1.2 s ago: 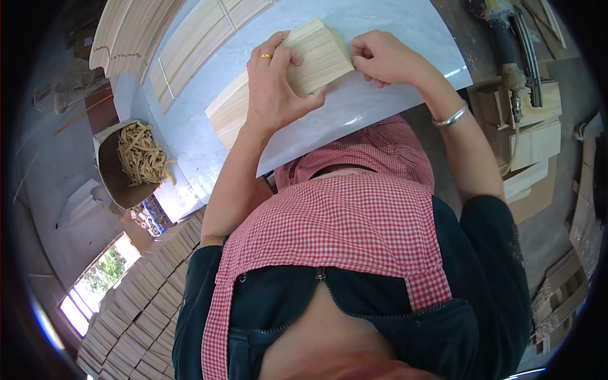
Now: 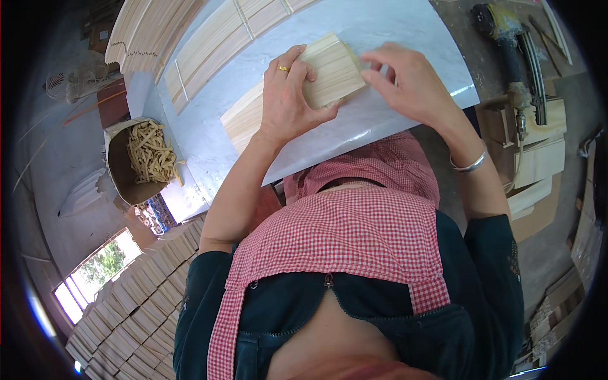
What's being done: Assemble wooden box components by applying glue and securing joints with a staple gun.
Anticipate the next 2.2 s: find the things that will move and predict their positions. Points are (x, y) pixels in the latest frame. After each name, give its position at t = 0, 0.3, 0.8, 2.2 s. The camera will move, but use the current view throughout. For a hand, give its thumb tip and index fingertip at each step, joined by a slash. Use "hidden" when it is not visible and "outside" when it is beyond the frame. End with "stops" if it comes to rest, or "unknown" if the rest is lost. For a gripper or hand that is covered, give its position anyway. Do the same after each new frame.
yellow and black pneumatic staple gun: (509, 52) (509, 52) (509, 46) (405, 111)
left hand: (333, 105)/(311, 80) (335, 100)/(315, 78) (340, 93)/(319, 73) (354, 84)/(329, 55)
right hand: (374, 74)/(369, 64) (349, 57)/(345, 43) (504, 58)/(520, 60) (420, 117)/(438, 131)

